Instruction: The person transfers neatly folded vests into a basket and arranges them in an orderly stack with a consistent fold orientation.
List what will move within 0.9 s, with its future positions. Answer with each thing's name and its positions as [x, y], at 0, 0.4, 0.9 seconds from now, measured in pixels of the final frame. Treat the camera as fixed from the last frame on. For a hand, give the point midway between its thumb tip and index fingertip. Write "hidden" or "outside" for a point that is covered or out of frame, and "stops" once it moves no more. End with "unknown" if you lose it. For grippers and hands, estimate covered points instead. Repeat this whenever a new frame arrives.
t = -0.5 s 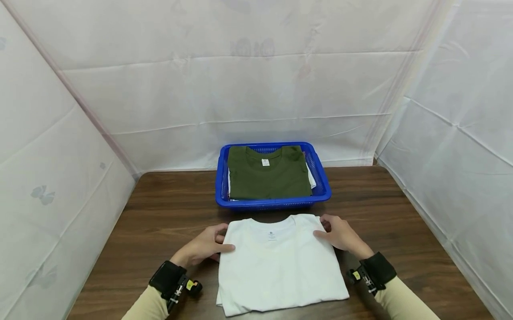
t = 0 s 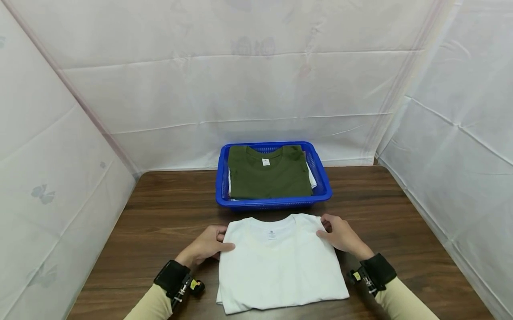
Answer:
right hand: [312, 230] [318, 234] [323, 231]

